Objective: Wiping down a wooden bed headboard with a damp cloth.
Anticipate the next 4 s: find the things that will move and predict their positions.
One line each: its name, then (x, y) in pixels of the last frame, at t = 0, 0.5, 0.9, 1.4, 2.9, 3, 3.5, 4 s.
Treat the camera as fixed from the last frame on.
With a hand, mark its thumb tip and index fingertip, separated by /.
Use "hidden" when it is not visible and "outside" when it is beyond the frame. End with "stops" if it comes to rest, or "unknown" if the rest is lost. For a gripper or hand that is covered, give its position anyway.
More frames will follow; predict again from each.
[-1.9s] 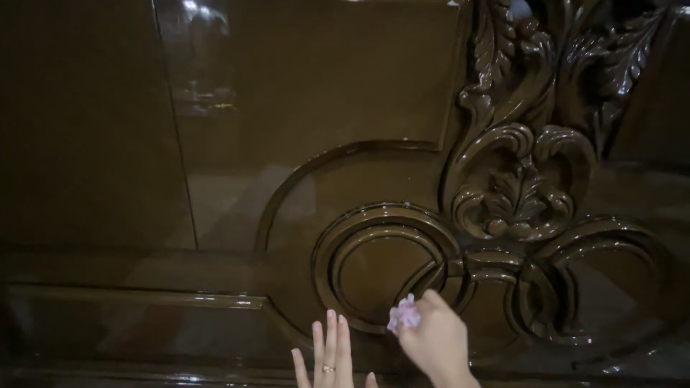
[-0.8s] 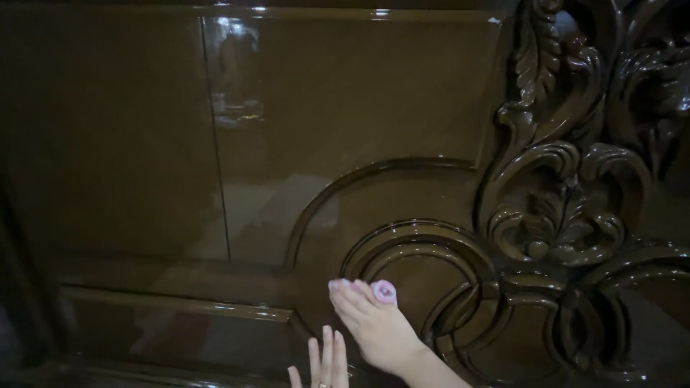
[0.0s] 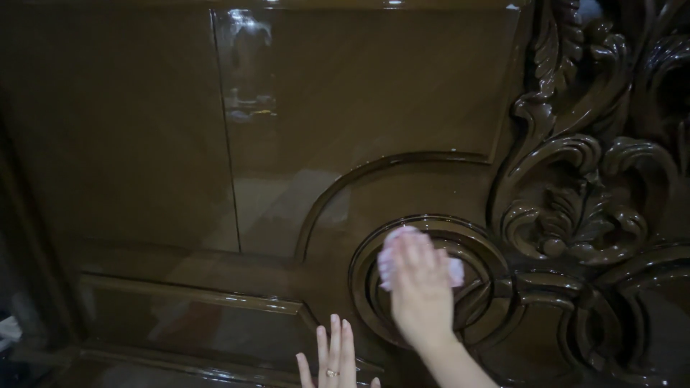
pink and white striped cloth: (416, 261) (416, 339) (441, 345) (352, 317) outside outside outside outside
left hand: (376, 369)/(340, 326) (374, 375)/(336, 330) (361, 369)/(330, 337) (354, 386)/(315, 342) outside/(378, 356) outside/(378, 353) outside/(357, 346) outside/(284, 363)
right hand: (402, 275)/(405, 241) (414, 364)/(394, 334) (418, 365)/(413, 345) (331, 354)/(321, 311) outside outside outside outside

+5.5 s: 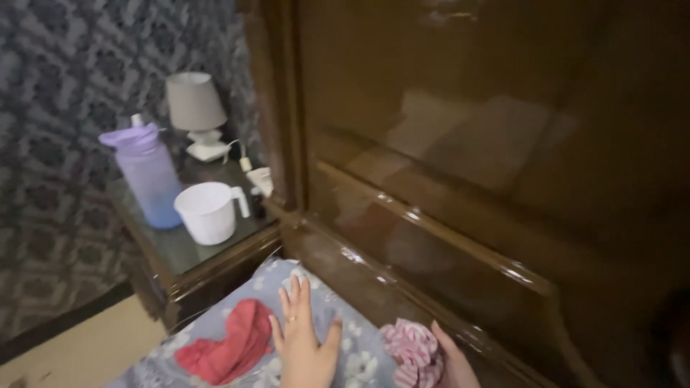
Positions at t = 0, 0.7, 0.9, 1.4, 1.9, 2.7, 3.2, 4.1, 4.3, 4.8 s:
pink and white striped cloth: (412, 352) (297, 234) (279, 205) (252, 244) (270, 267) (274, 258) (271, 248) (263, 257) (256, 252) (259, 258)
left hand: (338, 323)/(301, 280) (249, 245)/(233, 225) (245, 245)/(231, 226) (267, 288)/(253, 259) (285, 277)/(280, 267) (276, 273)/(267, 263) (266, 256)/(267, 253) (244, 242)/(244, 243) stops
right hand: (432, 331)/(404, 330) (305, 233)/(300, 230) (286, 206)/(287, 202) (257, 239)/(259, 234) (263, 280)/(267, 277) (271, 247)/(270, 243) (267, 250)/(268, 251) (275, 265)/(269, 271) (260, 259)/(264, 269) (269, 257)/(279, 273)

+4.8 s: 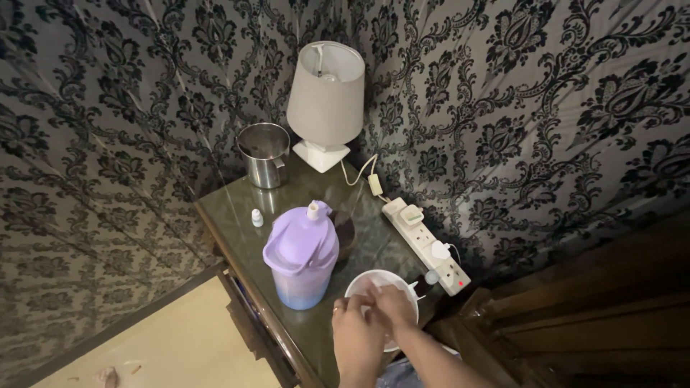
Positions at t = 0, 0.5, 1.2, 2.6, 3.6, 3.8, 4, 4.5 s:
pink and white striped cloth: (371, 301) (393, 303) (489, 362) hidden hidden hidden hidden hidden
left hand: (371, 311)/(369, 301) (377, 310)/(365, 292) (448, 312)/(443, 315) unknown
right hand: (371, 283)/(379, 301) (398, 285)/(388, 294) (509, 338)/(481, 326) unknown

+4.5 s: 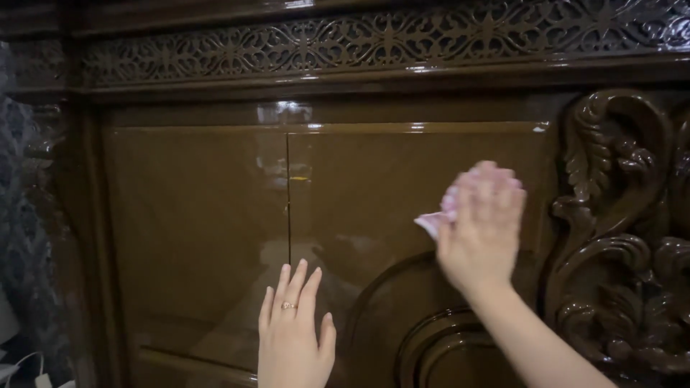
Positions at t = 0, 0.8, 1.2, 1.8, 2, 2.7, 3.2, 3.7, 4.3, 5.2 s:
pink and white striped cloth: (469, 198) (324, 294) (377, 185) (329, 210) (309, 246) (357, 217) (393, 161) (349, 168) (395, 157) (476, 158)
left hand: (324, 314)/(316, 265) (291, 323)/(281, 272) (275, 305)/(265, 256) (271, 303)/(261, 253) (269, 303)/(259, 254) (259, 296)/(249, 245) (287, 287)/(275, 237) (365, 216)/(357, 177) (430, 171)/(408, 136) (496, 177)/(507, 138)
right hand: (445, 218)/(466, 175) (324, 324)/(307, 284) (374, 207)/(374, 169) (328, 231)/(323, 194) (309, 279)/(299, 237) (370, 230)/(342, 200) (391, 167)/(404, 129) (364, 174)/(356, 129) (472, 174)/(465, 160) (553, 193)/(559, 150)

